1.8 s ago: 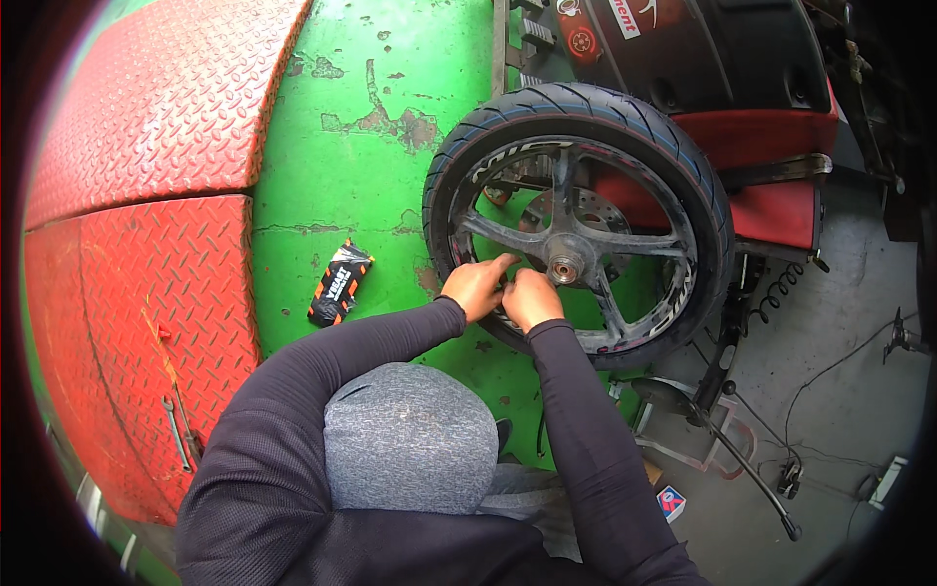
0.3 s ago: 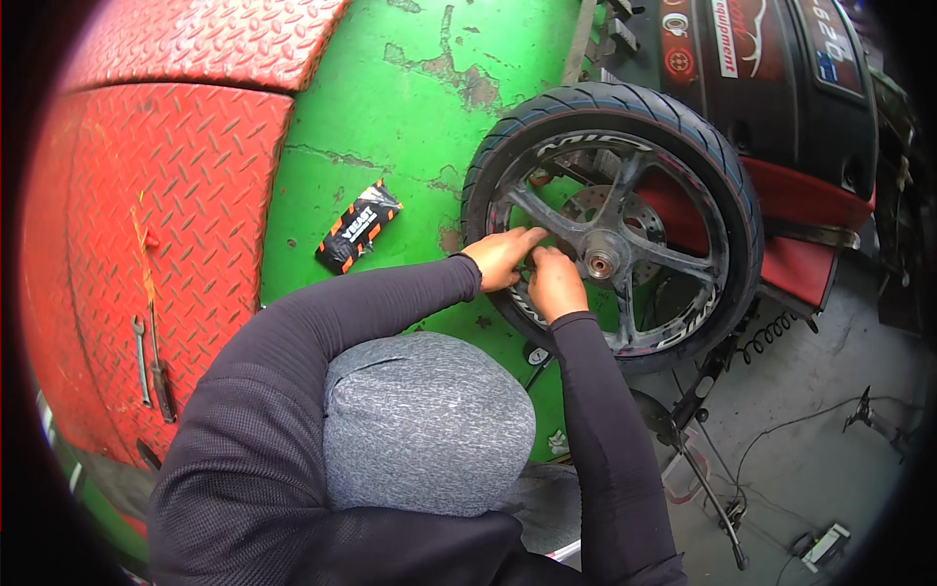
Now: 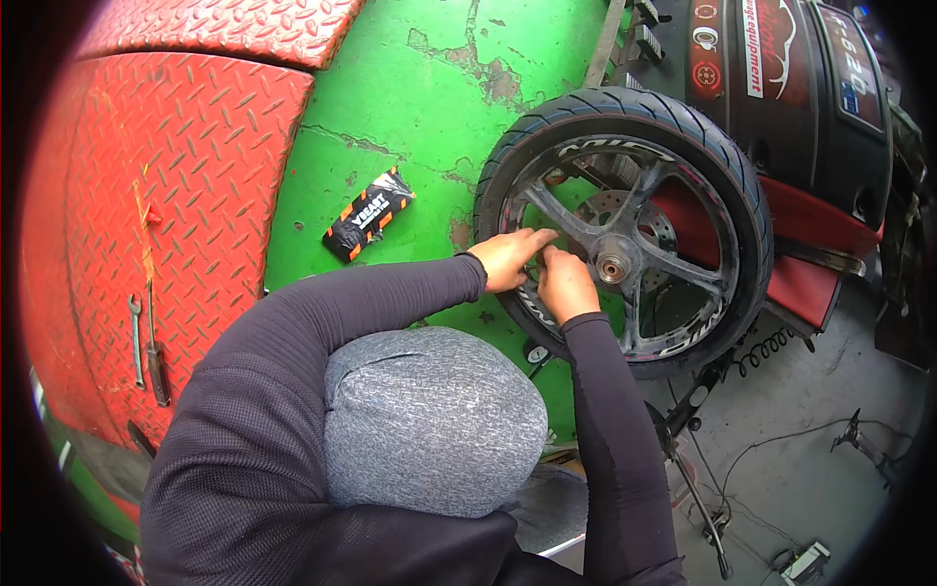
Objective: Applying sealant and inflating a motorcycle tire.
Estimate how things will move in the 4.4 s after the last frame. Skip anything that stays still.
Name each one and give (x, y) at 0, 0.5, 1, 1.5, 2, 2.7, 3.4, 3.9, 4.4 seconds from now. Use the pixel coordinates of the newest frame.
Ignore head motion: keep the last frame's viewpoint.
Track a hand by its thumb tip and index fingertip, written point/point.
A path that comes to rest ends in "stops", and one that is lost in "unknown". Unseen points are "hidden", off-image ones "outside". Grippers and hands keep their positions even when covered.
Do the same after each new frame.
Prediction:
left hand: (521, 274)/(553, 233) (521, 271)/(548, 225) (537, 268)/(554, 231) (536, 270)/(552, 230) (533, 267)/(553, 232) (535, 266)/(551, 225) (529, 272)/(544, 228) (527, 272)/(542, 227) (524, 266)/(536, 223)
right hand: (545, 268)/(545, 256) (543, 269)/(544, 260) (540, 265)/(545, 269) (538, 265)/(544, 267) (538, 266)/(545, 269) (532, 269)/(540, 271) (529, 263)/(531, 264) (525, 259)/(525, 261) (521, 257)/(521, 257)

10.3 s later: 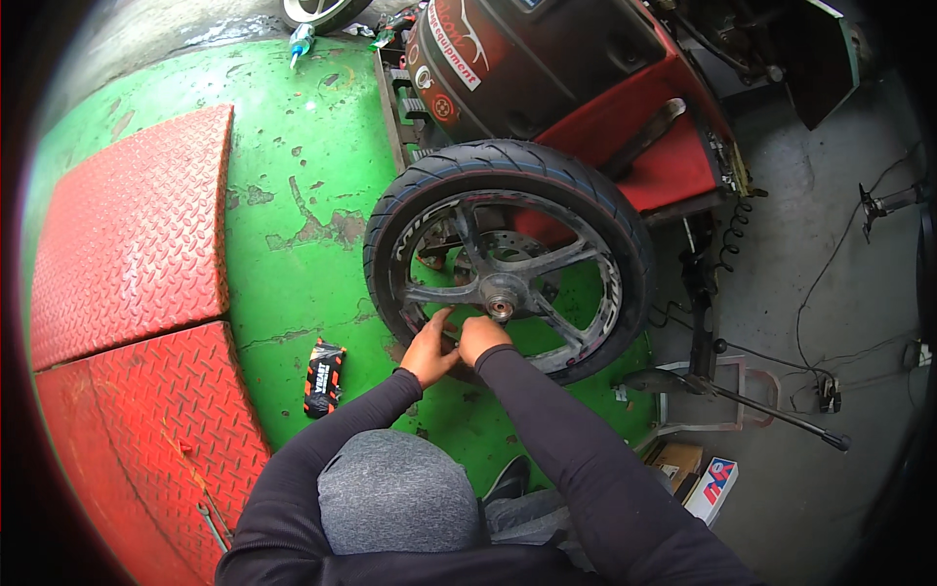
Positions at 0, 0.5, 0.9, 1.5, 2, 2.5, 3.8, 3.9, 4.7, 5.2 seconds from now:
tire inflator with pressure gauge and hose: hidden hidden hidden hidden hidden hidden (611, 390) (611, 390) (611, 390) (540, 393)
small valve core tool: (455, 343) (455, 343) (450, 339) hidden hidden hidden hidden hidden (614, 353) hidden
left hand: (458, 352)/(447, 308) (458, 352)/(445, 307) (456, 350)/(441, 308) (452, 352)/(434, 306) (447, 349)/(432, 308) (443, 357)/(432, 309) (402, 347)/(388, 299) (396, 347)/(383, 300) (352, 319)/(350, 276) (385, 356)/(380, 340)
right hand: (461, 343)/(468, 336) (464, 345)/(468, 329) (463, 343)/(465, 336) (454, 342)/(455, 337) (454, 345)/(454, 341) (448, 341)/(454, 333) (450, 332)/(447, 331) (460, 338)/(457, 336) (609, 370)/(609, 361) (558, 370)/(557, 359)

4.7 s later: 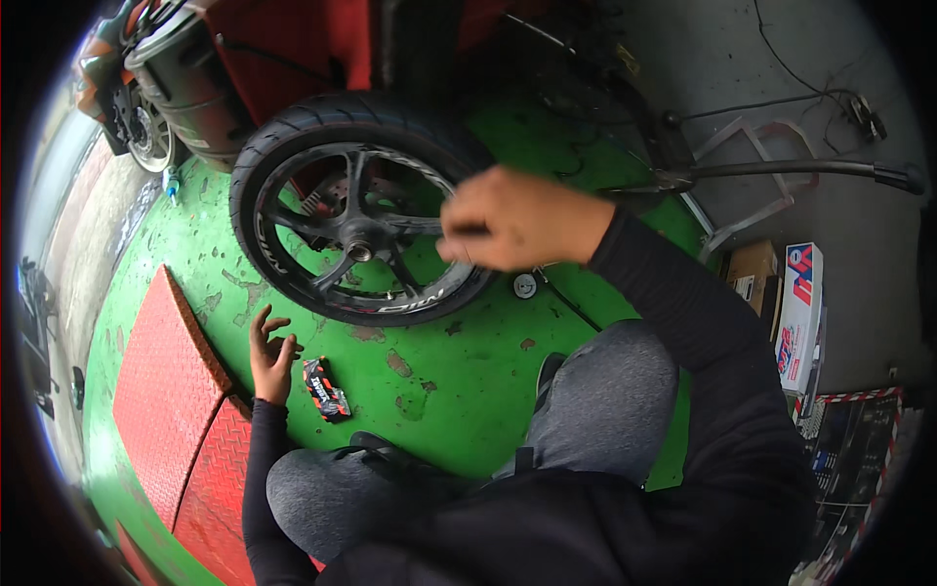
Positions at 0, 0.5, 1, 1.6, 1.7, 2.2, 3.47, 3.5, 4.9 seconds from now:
tire inflator with pressure gauge and hose: (530, 283) (536, 286) (533, 337) (511, 154) (526, 134) (549, 143) (540, 175) (536, 170) (542, 158)
left hand: (290, 339)/(270, 312) (311, 354)/(302, 345) (364, 356)/(363, 344) (358, 395)/(371, 393) (377, 410)/(383, 394) (376, 317)/(368, 293) (409, 298)/(398, 285) (411, 298)/(399, 285) (409, 283)/(403, 277)
right hand: (463, 254)/(474, 239) (546, 251)/(539, 241) (557, 285)/(556, 276) (543, 198)/(562, 153) (549, 186)/(570, 147) (565, 193)/(595, 168) (549, 219)/(568, 178) (549, 217)/(568, 177) (563, 187)/(566, 180)

